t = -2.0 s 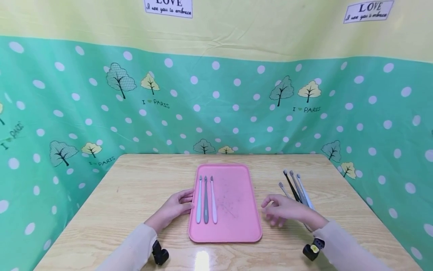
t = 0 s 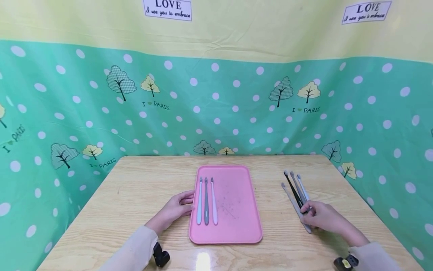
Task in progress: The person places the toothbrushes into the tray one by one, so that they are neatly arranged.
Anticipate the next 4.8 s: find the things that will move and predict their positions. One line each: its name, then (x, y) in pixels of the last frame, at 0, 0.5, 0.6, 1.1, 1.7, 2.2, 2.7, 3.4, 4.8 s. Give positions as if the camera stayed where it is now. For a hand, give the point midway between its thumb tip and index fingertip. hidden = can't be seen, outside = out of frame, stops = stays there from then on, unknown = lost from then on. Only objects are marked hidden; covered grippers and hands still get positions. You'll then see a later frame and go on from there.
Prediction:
light gray toothbrush: (296, 207) (294, 208) (293, 208) (291, 209) (283, 204) (270, 202) (260, 200) (242, 197) (221, 202)
right hand: (301, 219) (298, 220) (297, 220) (296, 222) (286, 216) (272, 215) (261, 212) (242, 210) (220, 214)

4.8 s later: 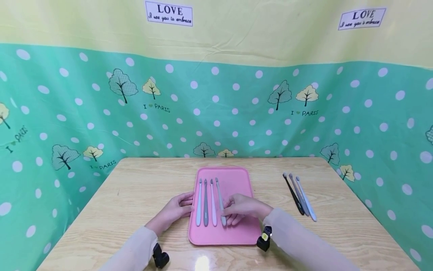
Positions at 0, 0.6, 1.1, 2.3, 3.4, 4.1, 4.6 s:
right hand: (220, 214) (218, 215) (218, 215) (219, 211) (242, 207) (262, 204) (278, 200)

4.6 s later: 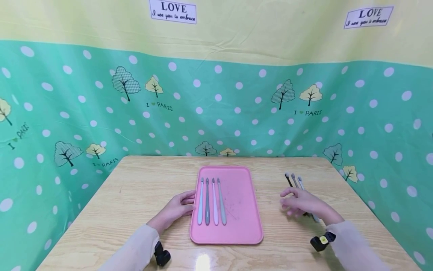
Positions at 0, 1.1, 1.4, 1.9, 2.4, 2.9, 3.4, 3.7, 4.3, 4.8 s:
black toothbrush: (291, 184) (291, 184) (295, 193) (290, 192) (289, 191) (288, 191) (285, 186) (282, 185) (273, 186) (264, 186)
right hand: (280, 200) (299, 198) (299, 199) (296, 201) (291, 203) (291, 202) (287, 200) (284, 199) (275, 200) (265, 200)

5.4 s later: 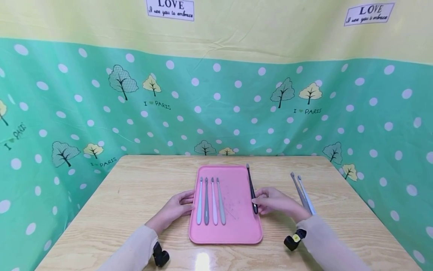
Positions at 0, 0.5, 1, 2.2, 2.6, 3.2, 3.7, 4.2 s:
black toothbrush: (252, 190) (239, 194) (231, 197) (226, 201) stops
right hand: (251, 202) (238, 207) (230, 211) (226, 213) (226, 212) (226, 211) (227, 212) (233, 207)

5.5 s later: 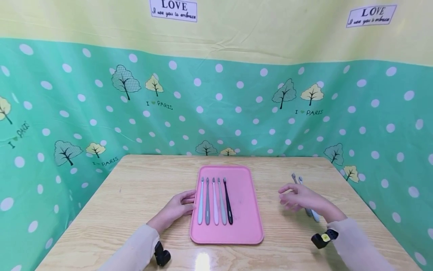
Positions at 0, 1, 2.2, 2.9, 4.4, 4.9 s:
gray toothbrush: (296, 181) (296, 181) (302, 195) (291, 192) (290, 194) (287, 192)
light blue toothbrush: (314, 213) (314, 213) (310, 199) (307, 199) (304, 194) (304, 194)
right hand: (279, 196) (305, 200) (300, 201) (297, 200) (297, 204) (293, 202)

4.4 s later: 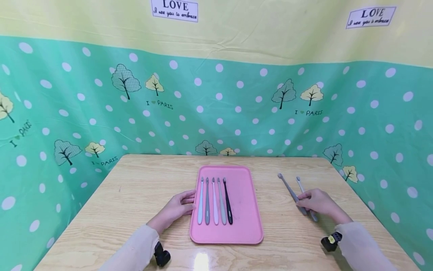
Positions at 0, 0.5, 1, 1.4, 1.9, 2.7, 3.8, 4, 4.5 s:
gray toothbrush: (292, 193) (289, 192) (283, 191) (276, 192) (266, 193) (252, 199) (241, 200) (239, 201) (236, 201)
right hand: (297, 204) (293, 202) (286, 200) (279, 202) (269, 203) (253, 207) (240, 208) (238, 208) (235, 208)

